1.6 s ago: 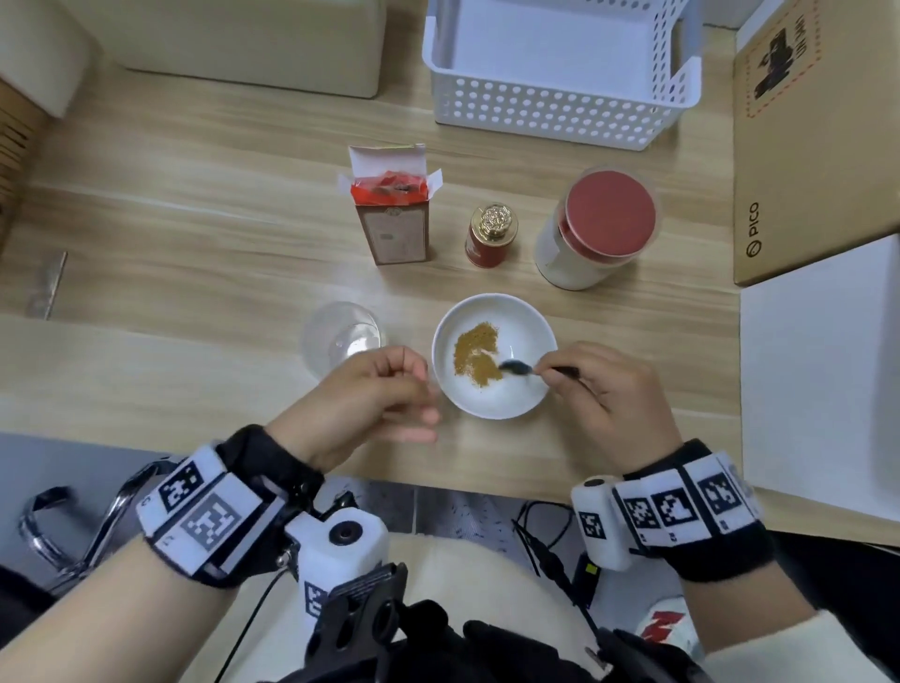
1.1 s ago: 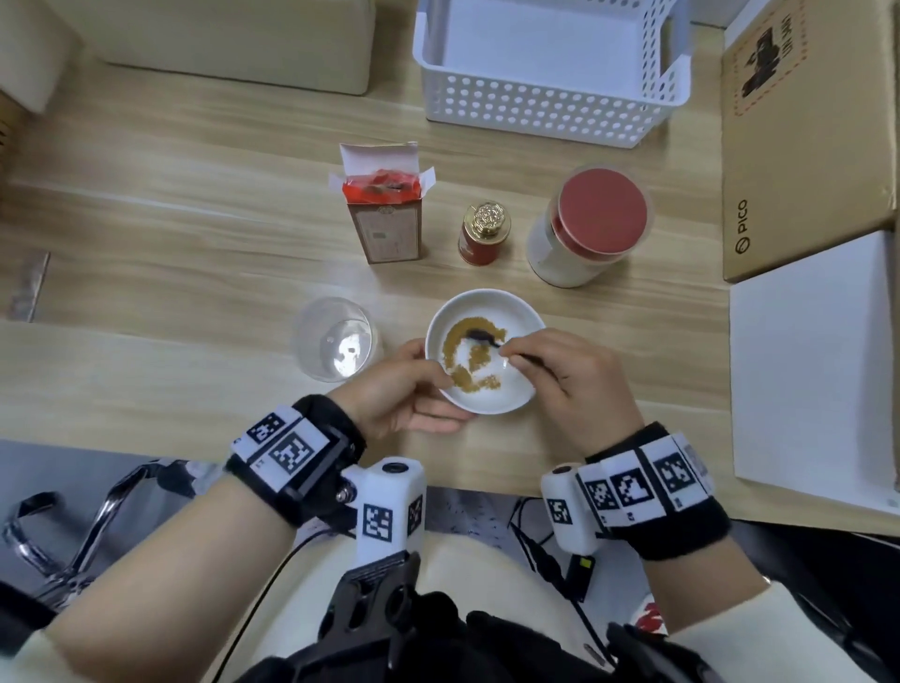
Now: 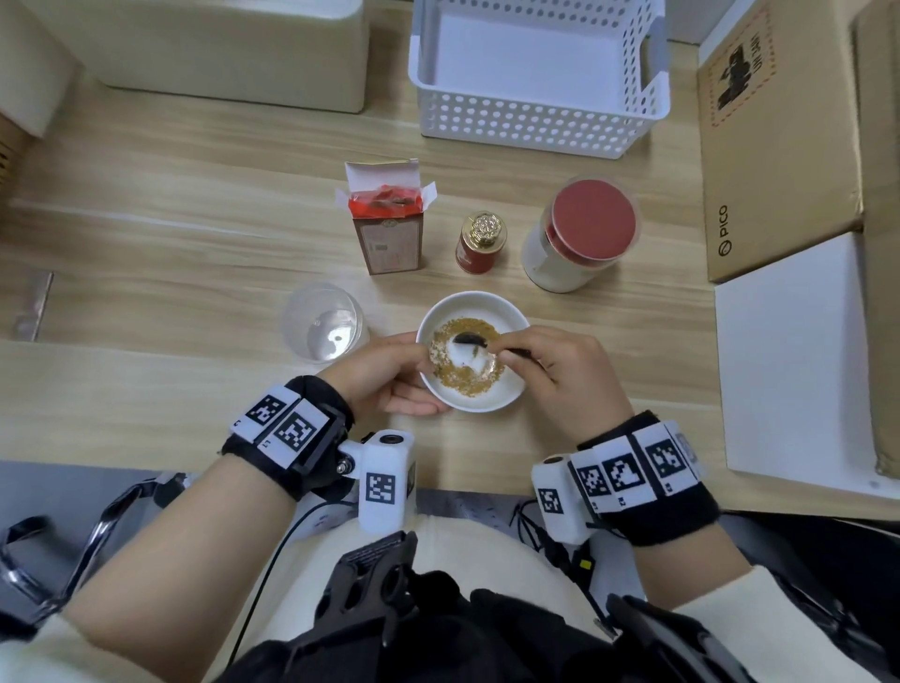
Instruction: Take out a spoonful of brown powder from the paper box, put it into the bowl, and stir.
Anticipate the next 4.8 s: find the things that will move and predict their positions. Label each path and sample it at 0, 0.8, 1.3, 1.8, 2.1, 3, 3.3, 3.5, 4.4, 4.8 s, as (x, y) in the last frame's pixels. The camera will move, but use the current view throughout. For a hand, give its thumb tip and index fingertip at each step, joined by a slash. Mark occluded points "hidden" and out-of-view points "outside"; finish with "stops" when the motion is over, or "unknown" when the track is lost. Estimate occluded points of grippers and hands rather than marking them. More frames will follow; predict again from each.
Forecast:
black spoon: (492, 345) (519, 339) (499, 335) (468, 347) (465, 349) (499, 346) (471, 337) (504, 360) (507, 346) (503, 336)
right hand: (504, 351)/(488, 348) (512, 322)/(504, 332) (501, 334)/(487, 334) (469, 353)/(455, 353) (467, 355)/(454, 360) (504, 352)/(489, 346) (478, 354)/(461, 352) (498, 349)/(492, 361) (506, 340)/(494, 347) (505, 334)/(493, 338)

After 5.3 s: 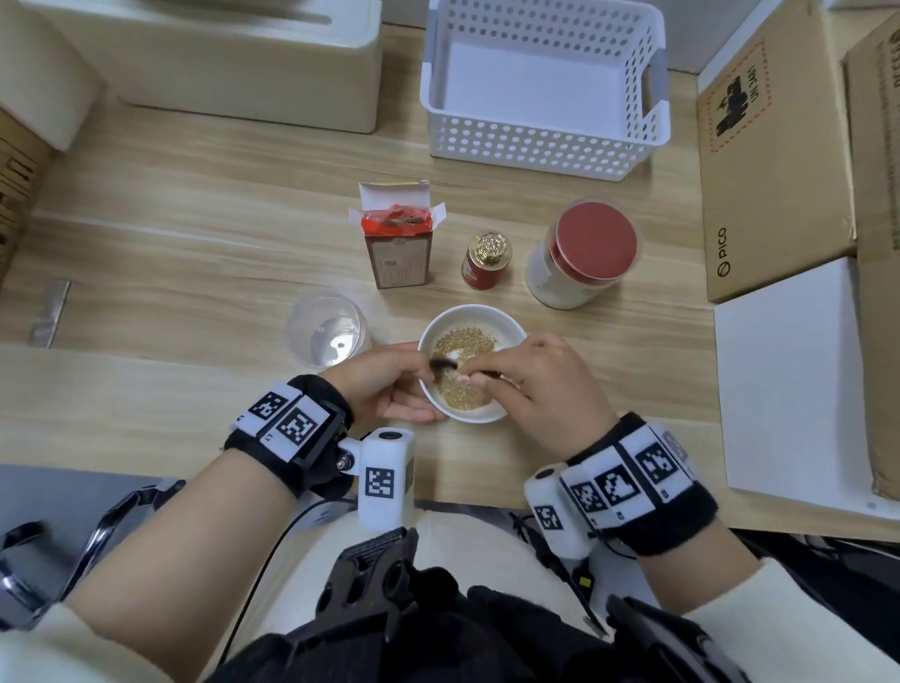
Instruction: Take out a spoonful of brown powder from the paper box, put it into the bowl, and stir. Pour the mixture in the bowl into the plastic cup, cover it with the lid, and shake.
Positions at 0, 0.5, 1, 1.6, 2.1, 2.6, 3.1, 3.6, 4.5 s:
white ceramic bowl: (474, 363) (474, 362) (474, 363) (474, 363) (474, 363) (474, 363) (481, 359) (451, 334) (451, 334)
black spoon: (465, 368) (489, 394) (494, 375) (508, 385) (473, 369) (489, 373) (524, 342) (513, 356) (513, 356)
clear plastic cup: (329, 332) (329, 332) (329, 332) (329, 332) (329, 332) (329, 332) (329, 332) (329, 332) (299, 348)
clear plastic lid: (325, 327) (325, 327) (325, 327) (325, 327) (325, 327) (325, 327) (325, 327) (325, 327) (321, 284)
left hand: (431, 382)/(451, 368) (430, 383)/(451, 365) (429, 383)/(452, 365) (430, 383)/(451, 365) (431, 383)/(453, 370) (431, 383)/(451, 366) (438, 376)/(457, 360) (353, 365)/(372, 370) (340, 386)/(312, 312)
right hand: (469, 371)/(456, 373) (484, 382)/(474, 391) (492, 358)/(479, 362) (506, 369)/(492, 373) (478, 374)/(462, 372) (489, 358)/(478, 364) (531, 344)/(523, 327) (461, 312)/(458, 260) (280, 331)/(292, 256)

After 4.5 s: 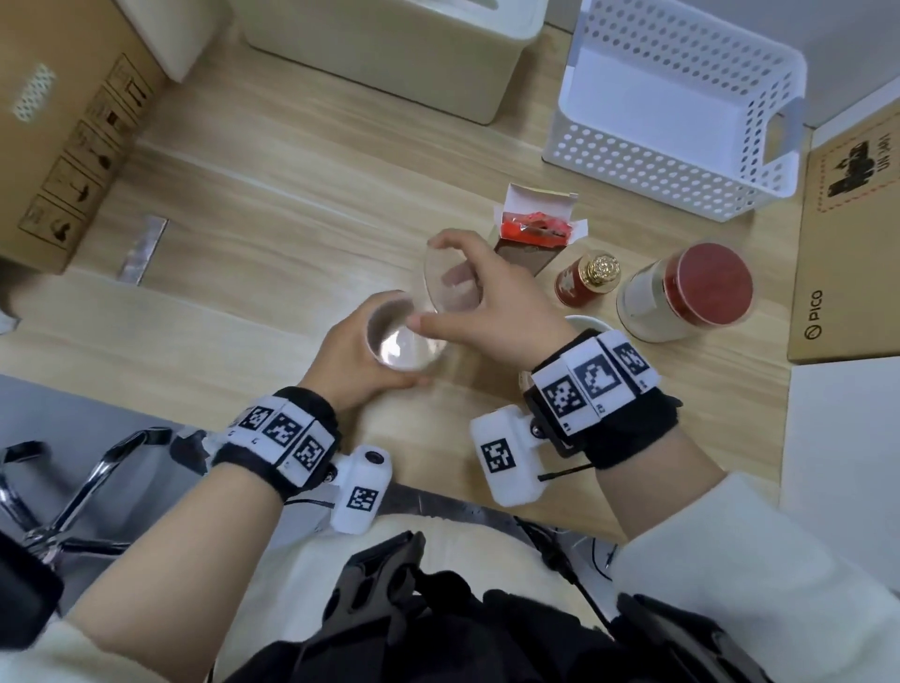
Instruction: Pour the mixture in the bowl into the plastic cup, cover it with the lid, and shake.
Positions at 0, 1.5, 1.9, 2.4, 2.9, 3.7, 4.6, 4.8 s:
white ceramic bowl: (579, 332) (585, 376) (611, 368) (628, 286) (605, 280) (626, 312) (587, 385) (585, 389)
black spoon: (594, 379) (594, 379) (614, 370) (628, 281) (623, 289) (648, 292) (600, 408) (602, 403)
clear plastic cup: (404, 337) (495, 392) (499, 398) (511, 401) stops
clear plastic lid: (453, 279) (448, 350) stops
left hand: (431, 381)/(415, 301) (521, 457)/(532, 367) (508, 467)/(518, 359) (566, 299)/(573, 273) (541, 310)/(548, 256) (550, 356)/(564, 265) (518, 437)/(549, 329) (513, 442)/(548, 336)
right hand: (407, 320)/(425, 244) (605, 388)/(610, 428) (640, 401)/(621, 397) (660, 318)/(650, 329) (673, 294)/(730, 301) (698, 324)/(731, 338) (626, 424)/(652, 441) (623, 424)/(646, 438)

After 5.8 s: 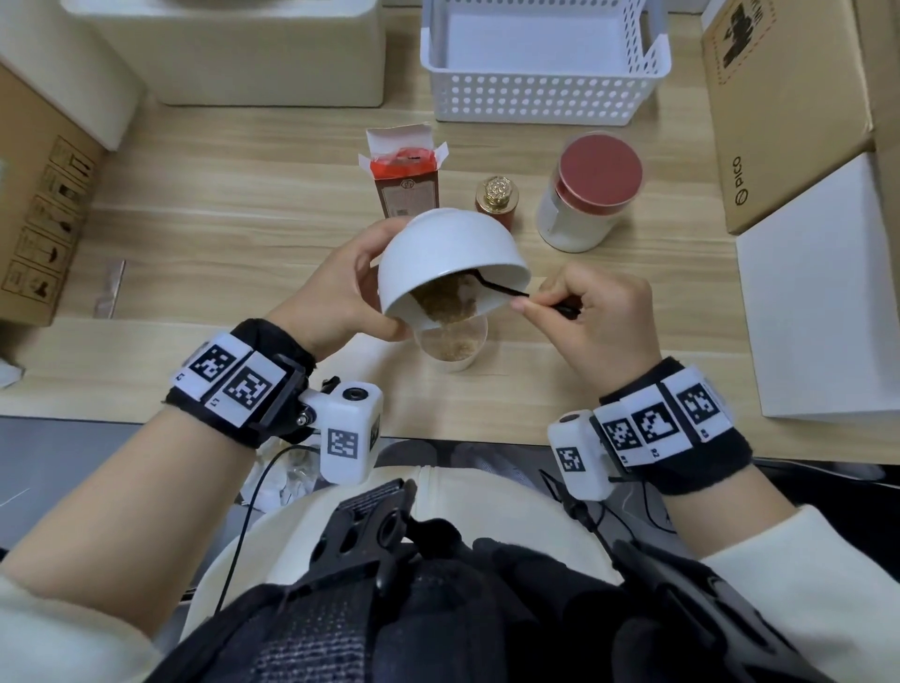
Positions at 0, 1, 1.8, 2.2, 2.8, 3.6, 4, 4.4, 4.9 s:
white ceramic bowl: (453, 265) (452, 269) (464, 266) (465, 281) (463, 274) (452, 267) (456, 273) (453, 274) (448, 276)
black spoon: (508, 290) (521, 306) (514, 302) (528, 316) (507, 327) (502, 325) (508, 343) (522, 341) (504, 343)
left hand: (415, 333)/(437, 232) (413, 337)/(439, 235) (422, 337)/(450, 230) (425, 352)/(450, 248) (425, 351)/(445, 236) (407, 337)/(437, 230) (412, 341)/(442, 239) (410, 343)/(437, 237) (407, 350)/(433, 242)
right hand: (512, 300)/(542, 311) (531, 316)/(557, 325) (517, 308)/(543, 319) (522, 324)/(547, 330) (515, 338)/(544, 347) (517, 332)/(545, 343) (525, 350)/(556, 362) (537, 352)/(567, 364) (520, 347)/(549, 356)

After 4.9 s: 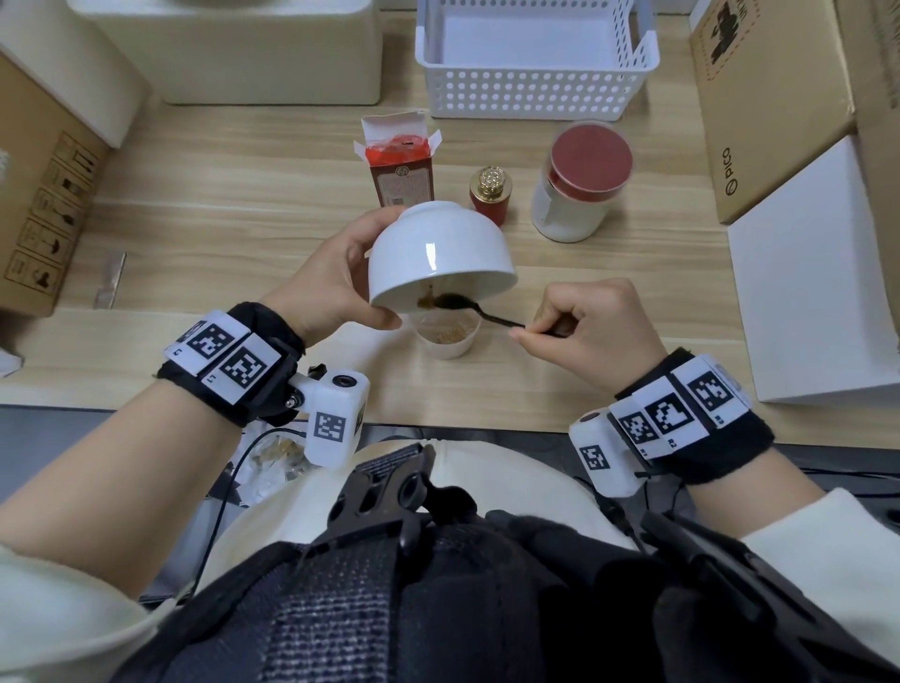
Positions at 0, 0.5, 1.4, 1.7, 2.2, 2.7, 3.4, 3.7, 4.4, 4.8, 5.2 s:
white ceramic bowl: (442, 255) (448, 254) (437, 222) (371, 148) (427, 207) (549, 269) (552, 256) stops
black spoon: (496, 318) (486, 311) (464, 261) (382, 174) (430, 215) (563, 272) (554, 262) stops
clear plastic cup: (446, 331) (446, 331) (446, 331) (446, 331) (446, 331) (446, 331) (446, 331) (446, 331) (435, 301) (425, 276) (424, 261)
clear plastic lid: hidden hidden hidden (327, 282) (333, 274) (338, 268) (341, 252) (409, 266) (406, 279) (409, 246) (409, 229)
left hand: (401, 329)/(427, 222) (406, 327)/(433, 224) (404, 298)/(424, 201) (337, 193)/(368, 178) (391, 226)/(414, 211) (351, 252)/(345, 227) (348, 229)/(355, 228) (420, 304)/(417, 225) (410, 317)/(418, 230) (415, 229)/(431, 215) (423, 202)/(431, 201)
right hand: (513, 326)/(542, 334) (505, 323)/(536, 330) (493, 273)/(514, 278) (434, 152)/(457, 102) (472, 222)/(466, 219) (576, 304)/(571, 279) (578, 353)/(572, 377) (475, 376)/(487, 309) (413, 336)/(421, 262) (392, 309)/(409, 248) (384, 296)/(415, 234)

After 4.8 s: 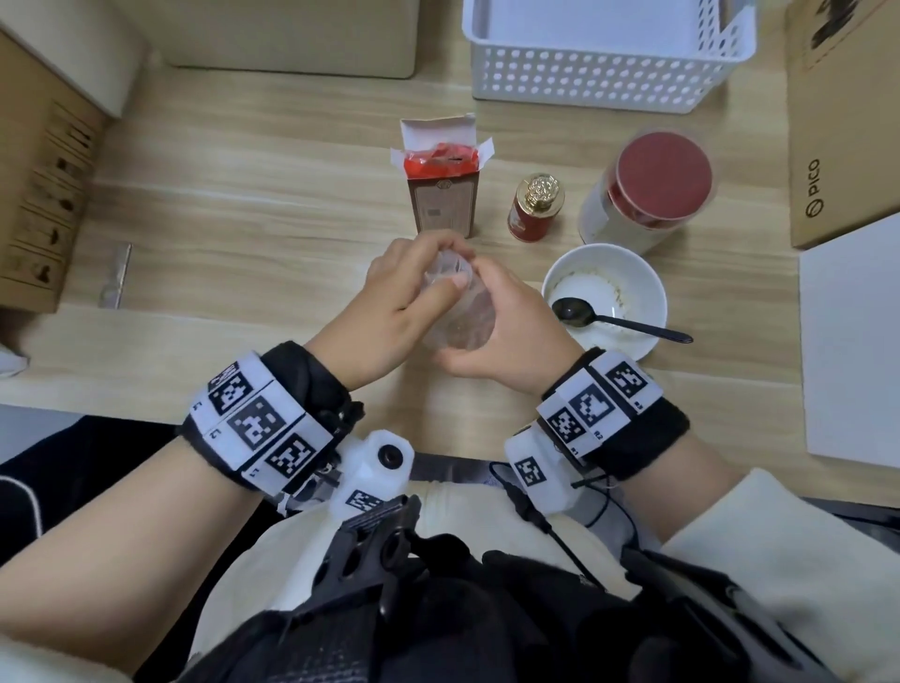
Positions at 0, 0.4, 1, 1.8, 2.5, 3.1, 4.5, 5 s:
clear plastic cup: (464, 313) (464, 298) (476, 273) (495, 228) (493, 274) (447, 313) (441, 328) (451, 329)
clear plastic lid: (453, 293) (455, 276) (473, 254) (482, 200) (491, 266) (445, 310) (440, 321) (442, 319)
left hand: (461, 274)/(479, 254) (474, 247)/(480, 236) (474, 198)/(474, 215) (499, 179)/(498, 137) (518, 292)/(526, 221) (462, 362)/(452, 246) (459, 359)/(452, 284) (464, 368)/(451, 284)
right hand: (425, 350)/(446, 276) (418, 338)/(454, 262) (431, 311)/(466, 222) (432, 276)/(452, 186) (435, 320)/(450, 235) (449, 371)/(460, 257) (432, 359)/(414, 281) (429, 363)/(413, 279)

